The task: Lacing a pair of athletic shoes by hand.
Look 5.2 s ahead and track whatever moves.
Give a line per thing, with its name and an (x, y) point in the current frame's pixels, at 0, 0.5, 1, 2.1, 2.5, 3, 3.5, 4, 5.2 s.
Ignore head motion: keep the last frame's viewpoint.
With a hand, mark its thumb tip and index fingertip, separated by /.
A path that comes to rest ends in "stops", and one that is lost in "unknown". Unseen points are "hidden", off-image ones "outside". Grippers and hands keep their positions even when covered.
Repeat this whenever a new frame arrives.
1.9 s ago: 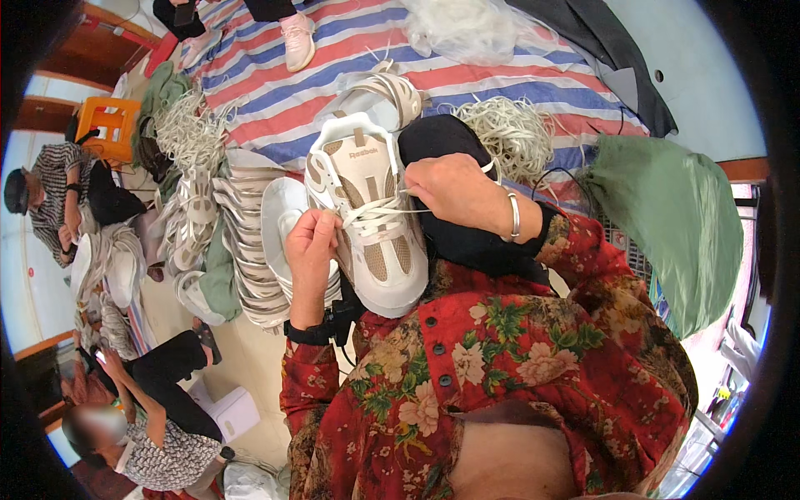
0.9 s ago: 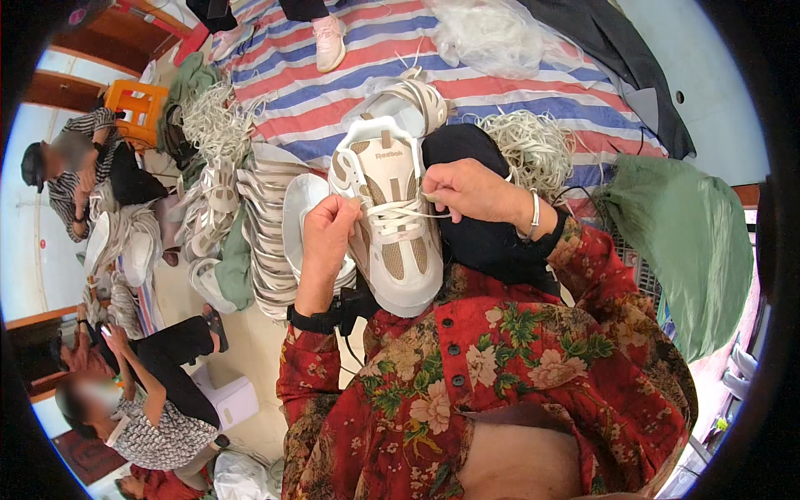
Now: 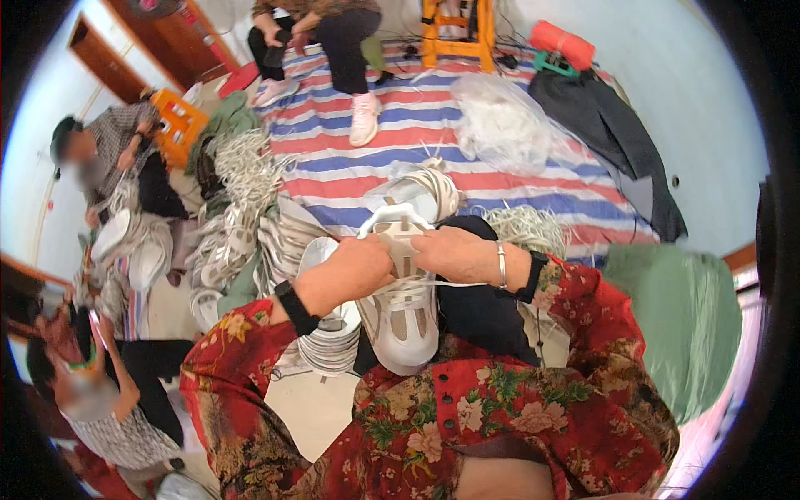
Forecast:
flat white shoelace: (405, 287) (407, 279) (416, 279) (412, 284) (415, 285) (418, 281) stops
left hand: (390, 275)/(377, 269) (396, 254)/(391, 257) (409, 237)/(409, 231) (393, 262)/(393, 259) (393, 263)/(404, 241) (399, 257)/(406, 239) (408, 260)/(412, 246) (412, 261)/(414, 251) (513, 374)/(521, 363)
right hand: (433, 266)/(431, 264) (443, 267)/(442, 261) (438, 260)/(443, 257) (431, 247)/(420, 248) (435, 245)/(423, 244) (441, 233)/(428, 231) (444, 232)/(431, 231) (458, 216)/(450, 213) (423, 246)/(423, 249)

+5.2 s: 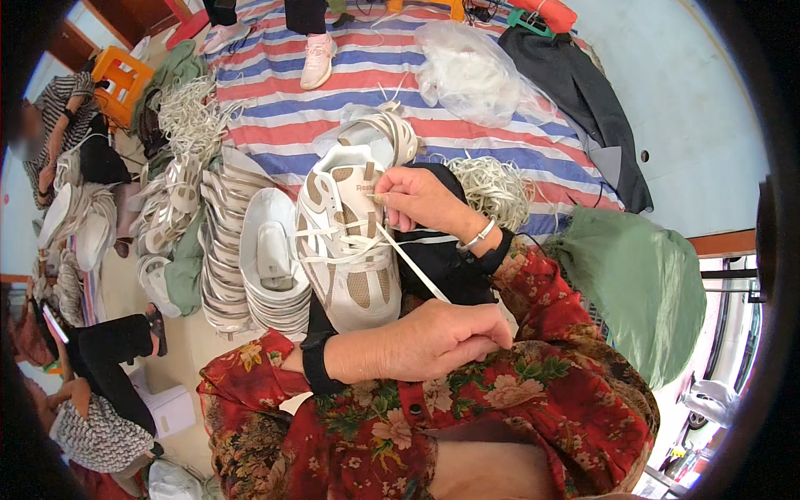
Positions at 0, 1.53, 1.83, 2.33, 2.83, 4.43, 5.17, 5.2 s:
flat white shoelace: (378, 235) (361, 239) (365, 239) (366, 234) (365, 230) (377, 226) (369, 226) (368, 225)
left hand: (488, 349)/(497, 337) (345, 211)/(339, 209) (345, 219)/(340, 215) (342, 211)/(327, 215) (344, 245)/(341, 263) (357, 243)/(352, 236) (328, 204)/(322, 207) (329, 203)/(324, 207)
right hand: (381, 198)/(380, 202) (377, 209)/(378, 206) (380, 210)/(379, 205) (394, 205)/(403, 207) (388, 233)/(400, 233) (421, 198)/(415, 186) (402, 212)/(396, 203) (402, 213)/(396, 204)

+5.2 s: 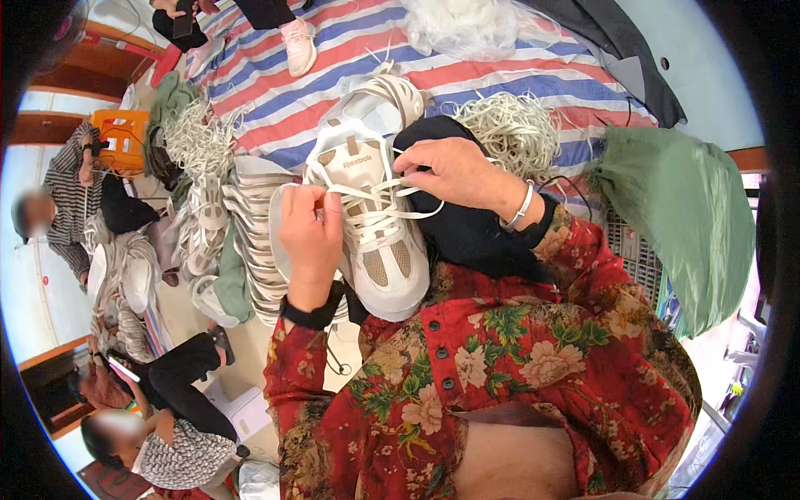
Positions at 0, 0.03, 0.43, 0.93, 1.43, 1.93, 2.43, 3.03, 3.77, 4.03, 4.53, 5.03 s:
left hand: (328, 191)/(323, 195) (329, 190)/(326, 195) (331, 194)/(329, 193) (341, 215)/(327, 197) (344, 218)/(335, 225) (327, 211)/(321, 215) (209, 207)/(215, 208) (207, 223)/(212, 226) (222, 224)/(223, 219) (227, 224)/(228, 220) (207, 232)/(207, 226) (232, 240)/(238, 239)
right hand: (410, 178)/(402, 170) (410, 179)/(402, 170) (432, 138)/(420, 129) (483, 117)/(472, 114) (425, 223)/(426, 212) (429, 217)/(426, 224) (399, 214)/(390, 217) (387, 213)/(392, 208) (387, 198)/(395, 194) (376, 206)/(398, 196) (403, 190)/(399, 183) (407, 203)/(407, 196)

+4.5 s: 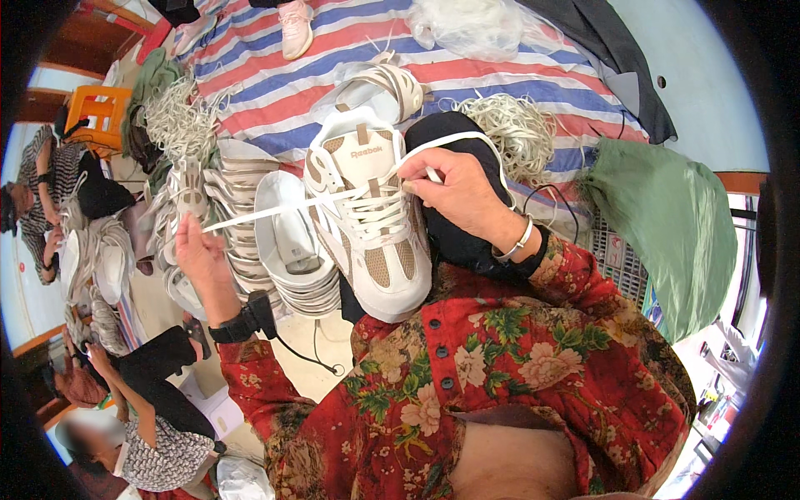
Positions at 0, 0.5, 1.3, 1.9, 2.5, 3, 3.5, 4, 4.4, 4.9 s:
left hand: (192, 218)/(191, 212) (218, 228)/(224, 226) (245, 234)/(247, 229) (311, 210)/(315, 200) (327, 208)/(339, 221) (323, 197)/(333, 215) (331, 190)/(326, 172) (329, 198)/(342, 163) (325, 207)/(326, 187) (370, 187)/(374, 168)
right hand: (411, 185)/(407, 178) (416, 199)/(417, 192) (428, 132)/(411, 106) (416, 174)/(421, 173) (417, 175)/(424, 171) (417, 177)/(419, 179) (416, 178)/(414, 175) (411, 170)/(402, 161) (408, 168)/(412, 162) (392, 147)/(393, 149)

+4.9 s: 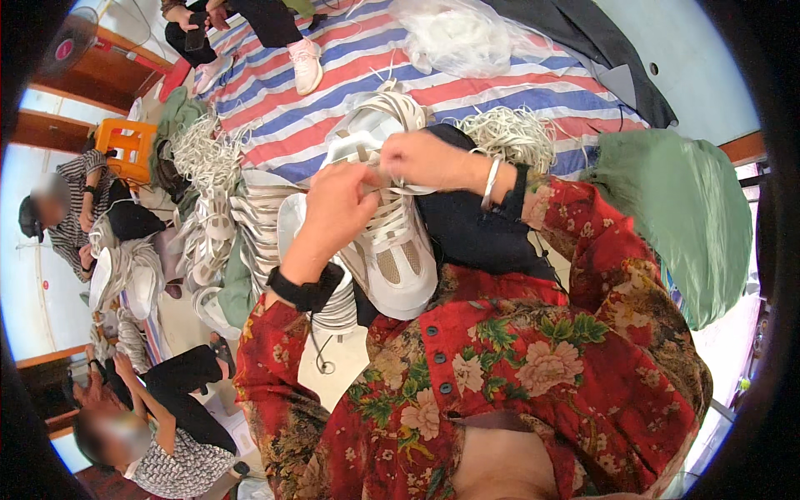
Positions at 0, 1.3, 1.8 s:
white and beige Reebok shoe upper: (384, 225) (384, 217) (365, 231)
flat white shoelace: (389, 206) (399, 186) (372, 214)
left hand: (372, 199)/(374, 182) (345, 188)/(347, 174) (334, 213)/(337, 198)
right hand: (390, 163)/(392, 165) (554, 11)/outside (415, 197)/(399, 182)

